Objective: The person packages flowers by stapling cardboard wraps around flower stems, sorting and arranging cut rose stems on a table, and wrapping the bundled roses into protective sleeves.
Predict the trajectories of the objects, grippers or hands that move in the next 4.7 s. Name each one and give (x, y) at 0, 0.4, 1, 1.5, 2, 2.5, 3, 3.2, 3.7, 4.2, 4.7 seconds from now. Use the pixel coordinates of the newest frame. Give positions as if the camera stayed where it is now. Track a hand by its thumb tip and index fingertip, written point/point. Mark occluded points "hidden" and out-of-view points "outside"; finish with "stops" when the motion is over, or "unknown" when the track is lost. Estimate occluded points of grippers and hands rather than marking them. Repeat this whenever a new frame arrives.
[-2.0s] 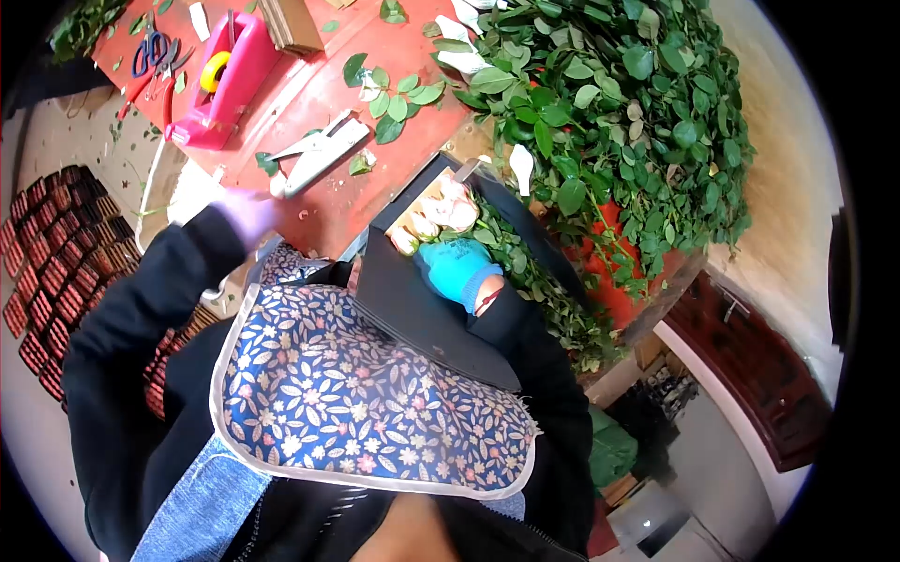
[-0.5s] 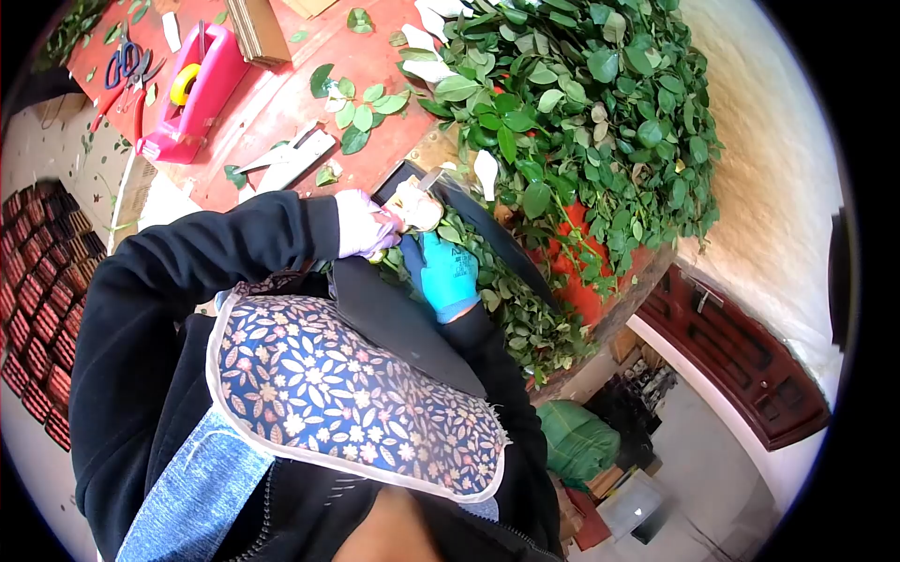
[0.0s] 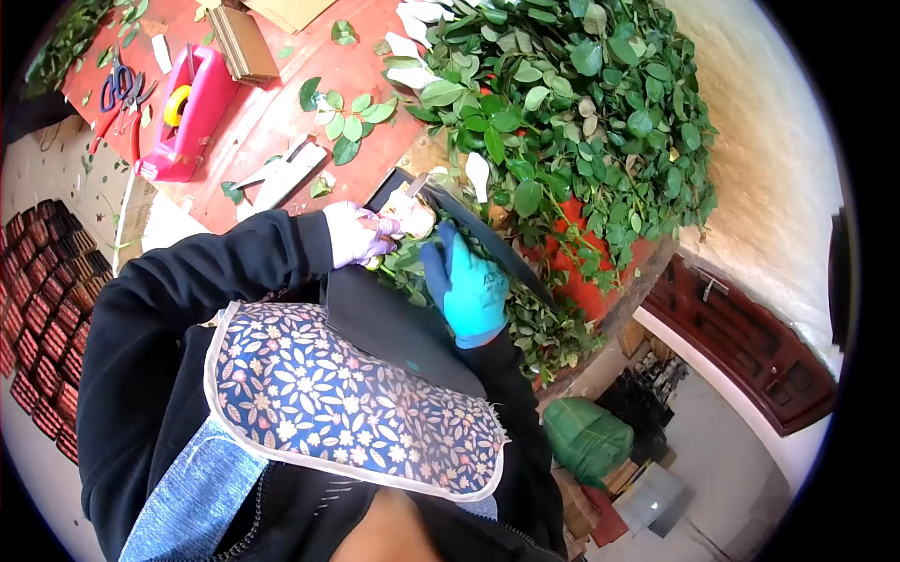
bunch of pale pink roses with leafy stems: (478, 274) (469, 282) (456, 280) (446, 292) (433, 295) (431, 299) (445, 291) (448, 289) (458, 292) (465, 296) (456, 295)
left hand: (372, 255)/(388, 244) (369, 259)/(393, 250) (377, 266)/(400, 250) (392, 272)/(418, 259) (401, 284)/(434, 261) (390, 286)/(425, 257) (391, 271)/(421, 245) (391, 270)/(425, 245) (386, 266)/(422, 243) (371, 278)/(412, 255) (379, 280)/(419, 249)
right hand: (430, 250)/(442, 234) (439, 269)/(449, 261) (425, 283)/(428, 283) (446, 240)/(452, 221) (459, 253)/(458, 229) (445, 263)/(448, 241) (445, 297)/(448, 268) (432, 292)/(435, 271) (454, 242)/(465, 214) (443, 240)/(453, 212) (449, 241)/(448, 218)

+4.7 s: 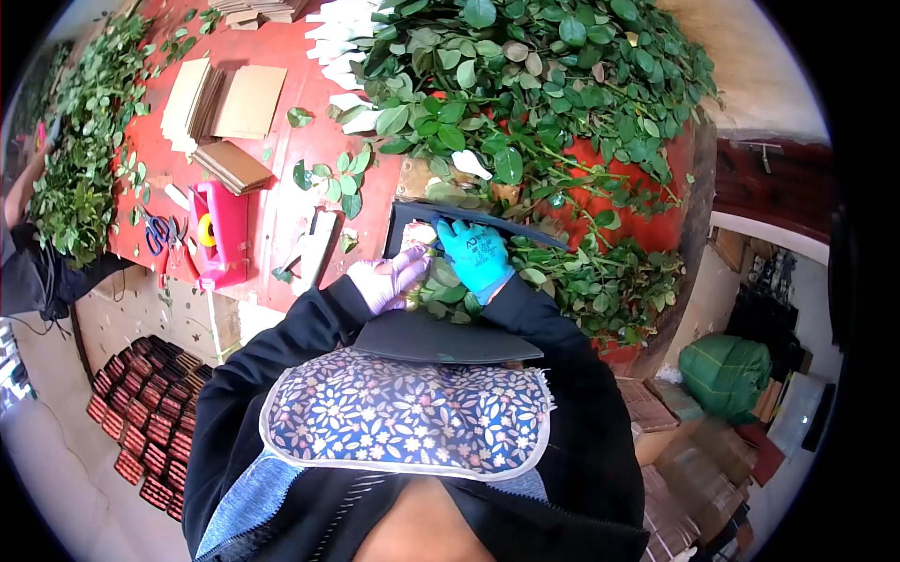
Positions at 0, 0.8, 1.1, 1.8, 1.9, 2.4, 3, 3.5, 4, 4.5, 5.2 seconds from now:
bunch of pale pink roses with leafy stems: (517, 271) (497, 287) (494, 297) (511, 275) (512, 279) (502, 281) stops
black corrugated cardboard sheet: hidden hidden hidden hidden hidden hidden hidden (468, 418) (506, 518) outside (530, 203)
left hand: (402, 302)/(424, 262) (417, 273)/(441, 226) (421, 272)/(438, 231) (425, 295)/(442, 261) (426, 294)/(442, 261) (347, 386)/(347, 382) (427, 331)/(430, 312) (425, 451)/(435, 450) (464, 537)/(495, 518) outside (438, 253)/(434, 257)
right hand: (451, 241)/(441, 221) (456, 233)/(449, 204) (466, 223)/(449, 210) (465, 278)/(457, 254) (473, 282)/(463, 262) (567, 404)/(574, 384) (503, 475)/(506, 466) (479, 460)/(484, 450) (528, 521)/(536, 512) outside (661, 207)/(664, 187)

